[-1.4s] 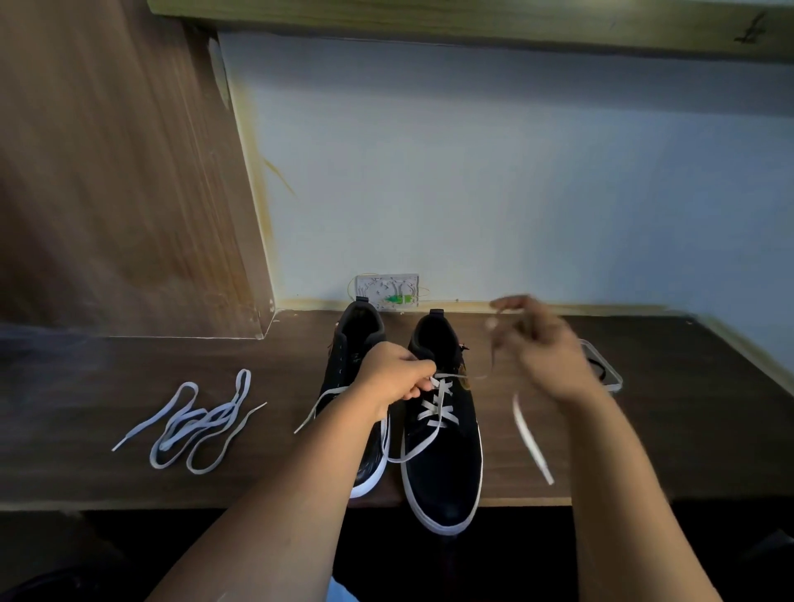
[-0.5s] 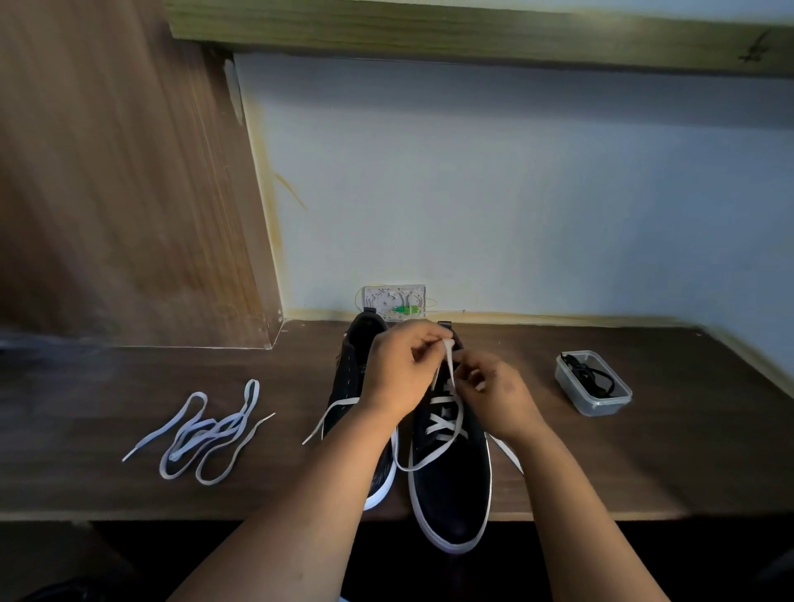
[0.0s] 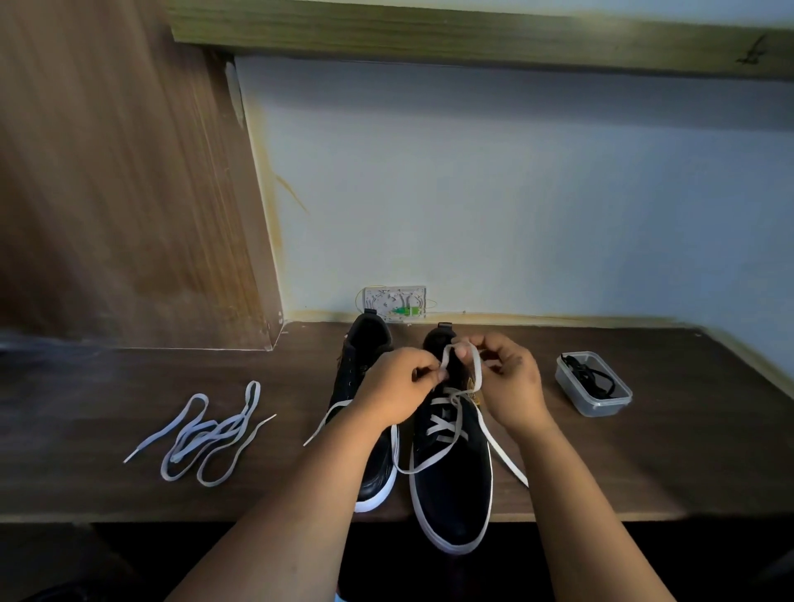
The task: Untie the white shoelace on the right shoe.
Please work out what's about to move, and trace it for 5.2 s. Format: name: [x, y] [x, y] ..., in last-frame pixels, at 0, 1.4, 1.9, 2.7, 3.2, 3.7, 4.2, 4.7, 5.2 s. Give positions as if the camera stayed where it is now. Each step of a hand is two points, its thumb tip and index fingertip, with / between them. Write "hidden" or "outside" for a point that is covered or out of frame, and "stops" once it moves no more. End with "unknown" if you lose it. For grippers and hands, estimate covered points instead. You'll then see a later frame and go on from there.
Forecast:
white shoelace: [452, 405] [432, 403] [438, 417] [442, 423] [459, 425] [450, 417] [459, 420] [410, 409] [425, 424]
left hand: [444, 369]/[444, 372] [458, 361]/[459, 369] [437, 362]/[435, 347] [439, 379]/[447, 396] [470, 388]/[465, 389] [461, 363]/[458, 375] [473, 375]/[482, 376] [339, 307]/[331, 334] [434, 359]/[417, 396]
right hand: [460, 346]/[457, 343] [467, 332]/[451, 314] [457, 404]/[449, 397] [463, 387]/[457, 389] [480, 363]/[470, 363] [487, 331]/[476, 353] [477, 322]/[470, 328] [442, 400]/[451, 407] [442, 380]/[427, 390]

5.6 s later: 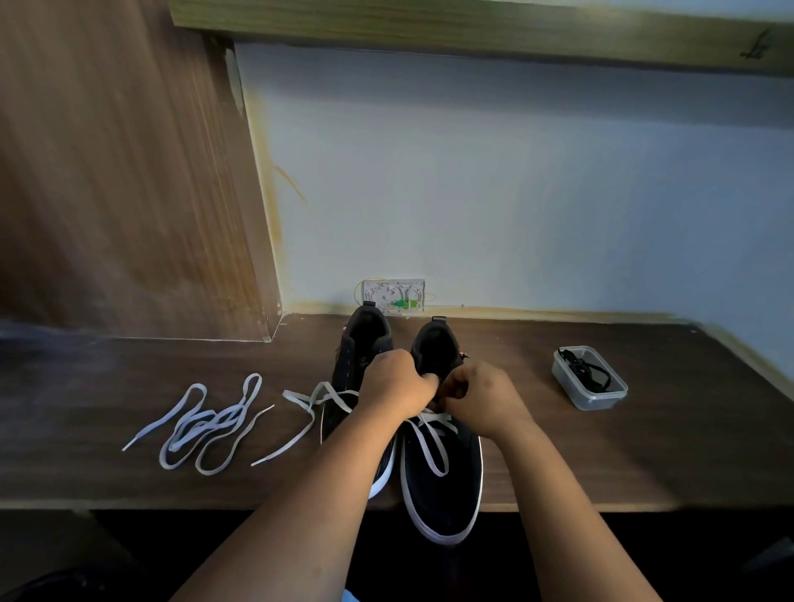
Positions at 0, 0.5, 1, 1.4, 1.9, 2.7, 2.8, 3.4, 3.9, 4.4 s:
white shoelace: [424, 422] [433, 406] [429, 405] [417, 415] [429, 411] [364, 402] [363, 399] [447, 406] [456, 415] [418, 476]
left hand: [426, 376]/[407, 389] [410, 381]/[414, 386] [413, 378]/[415, 385] [412, 377]/[415, 385] [448, 338]/[463, 342] [453, 395]/[438, 408] [451, 391]/[445, 398] [442, 380]/[447, 384] [433, 403]/[415, 409] [455, 445]/[456, 446]
right hand: [444, 399]/[440, 397] [515, 342]/[508, 362] [509, 330]/[495, 330] [423, 392]/[430, 388] [440, 330]/[440, 332] [491, 390]/[452, 377] [487, 396]/[450, 373] [530, 321]/[518, 354] [495, 381]/[471, 363] [452, 418]/[437, 417]

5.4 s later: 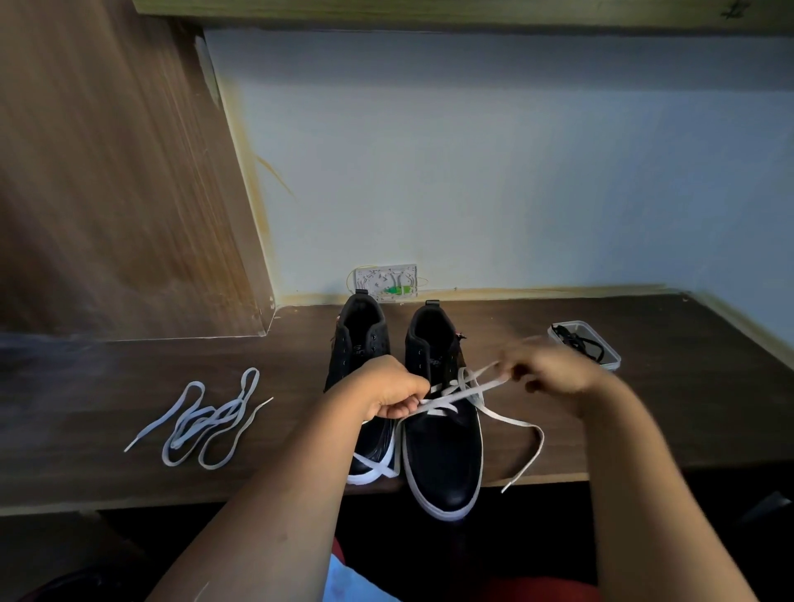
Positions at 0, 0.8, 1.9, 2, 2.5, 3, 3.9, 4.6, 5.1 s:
white shoelace: [449, 397] [442, 399] [421, 394] [421, 396] [429, 413] [421, 403] [422, 411] [400, 420] [398, 427]
left hand: [418, 395]/[420, 403] [429, 379]/[437, 378] [419, 292]/[427, 291] [433, 319]/[432, 305] [424, 385]/[407, 389] [404, 322]/[417, 331] [455, 340]/[460, 344] [387, 337]/[369, 315] [433, 399]/[437, 392]
right hand: [497, 366]/[501, 375] [446, 385]/[428, 380] [423, 377]/[422, 379] [433, 349]/[428, 354] [439, 371]/[425, 363] [434, 341]/[432, 342] [464, 296]/[456, 306] [443, 396]/[445, 393] [434, 397]/[432, 374]

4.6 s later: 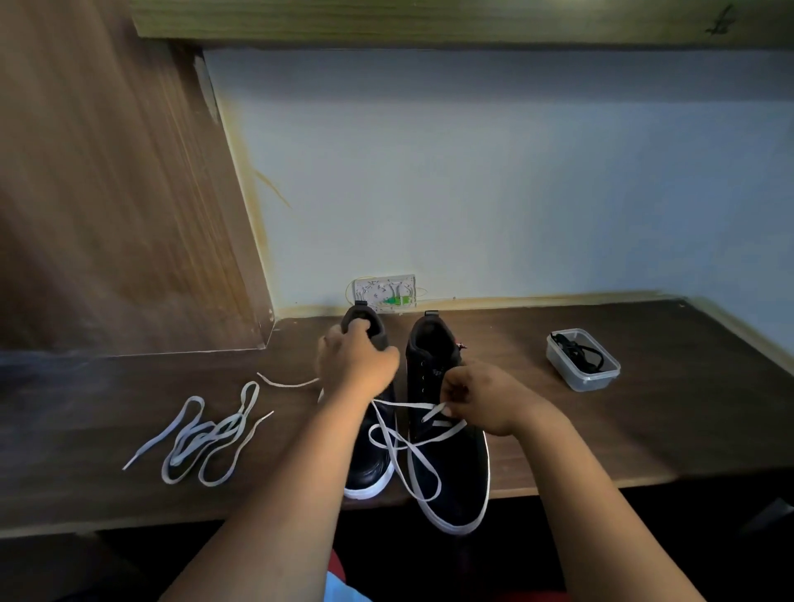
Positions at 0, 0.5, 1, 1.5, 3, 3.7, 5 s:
white shoelace: [402, 432] [400, 439] [412, 430] [413, 429] [414, 431] [407, 447] [424, 436]
left hand: [388, 348]/[369, 327] [435, 410]/[438, 403] [444, 372]/[441, 389] [448, 349]/[456, 351] [388, 295]/[389, 307] [439, 397]/[405, 438] [413, 383]/[411, 400]
right hand: [444, 407]/[446, 404] [435, 408]/[433, 385] [458, 408]/[459, 400] [463, 385]/[461, 365] [453, 389]/[457, 402] [454, 408]/[460, 415] [470, 373]/[476, 378]

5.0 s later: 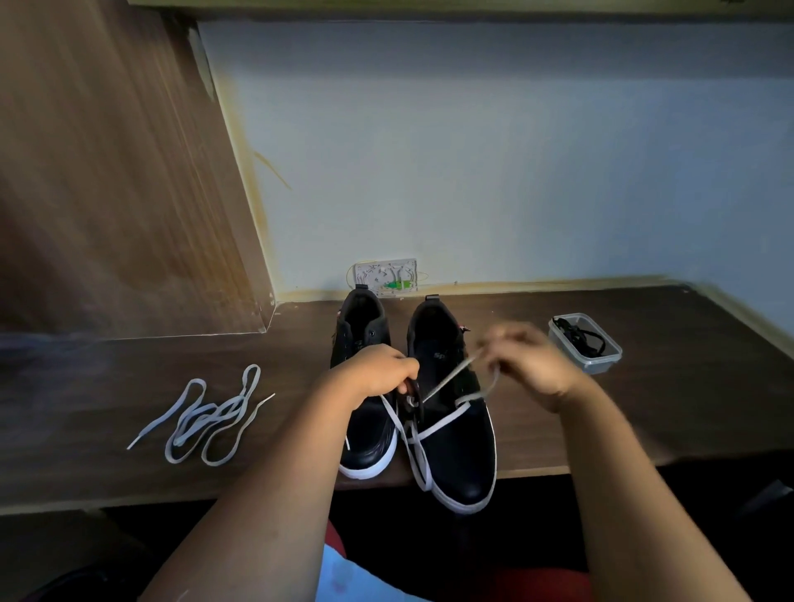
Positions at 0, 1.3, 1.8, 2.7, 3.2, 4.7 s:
white shoelace: [424, 417] [414, 433] [414, 428] [410, 396] [422, 406] [452, 444]
left hand: [414, 366]/[411, 383] [415, 365]/[412, 383] [417, 369]/[399, 376] [391, 301]/[360, 331] [435, 341]/[418, 362] [482, 385]/[490, 389]
right hand: [471, 355]/[477, 360] [421, 403]/[420, 391] [425, 397]/[420, 374] [469, 429]/[478, 391] [452, 351]/[452, 343] [475, 361]/[479, 374]

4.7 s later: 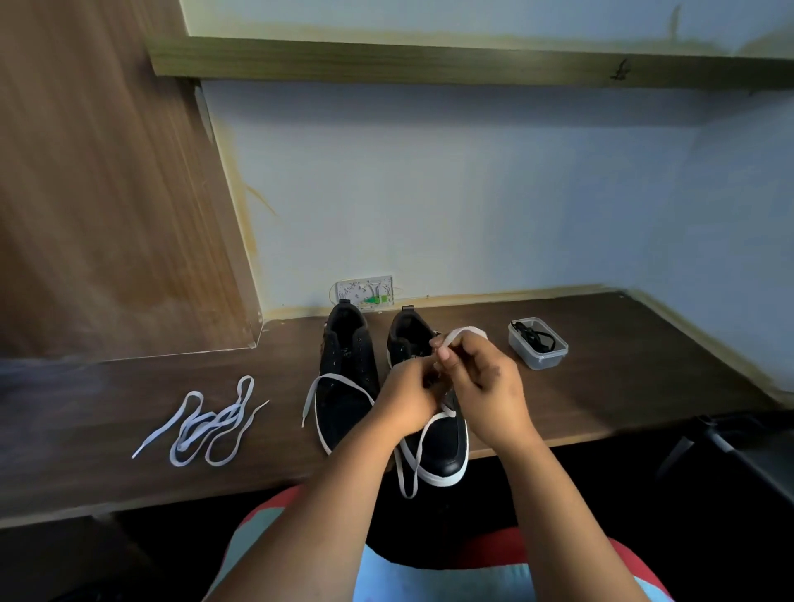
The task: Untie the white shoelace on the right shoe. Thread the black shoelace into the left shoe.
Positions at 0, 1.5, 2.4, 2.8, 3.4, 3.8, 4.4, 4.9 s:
white shoelace: [429, 420] [353, 408] [383, 405] [347, 367] [177, 414] [146, 491] outside hidden
white shoelace: [211, 422] [211, 422] [211, 422] [211, 422] [215, 421] [167, 477] outside hidden
black sneaker with white sole: [431, 412] [418, 384] [421, 394] stops
left hand: [452, 373]/[458, 375] [352, 329]/[355, 341] [354, 363]/[350, 378] [338, 315]/[353, 322] [196, 447]/[159, 386] [150, 465]/[142, 449] outside [42, 475]/[59, 462]
right hand: [444, 350]/[448, 359] [411, 405]/[402, 402] [426, 387]/[411, 370] [337, 382]/[326, 392] [231, 422]/[249, 370] [148, 470]/[155, 446] outside [39, 470]/[57, 465]

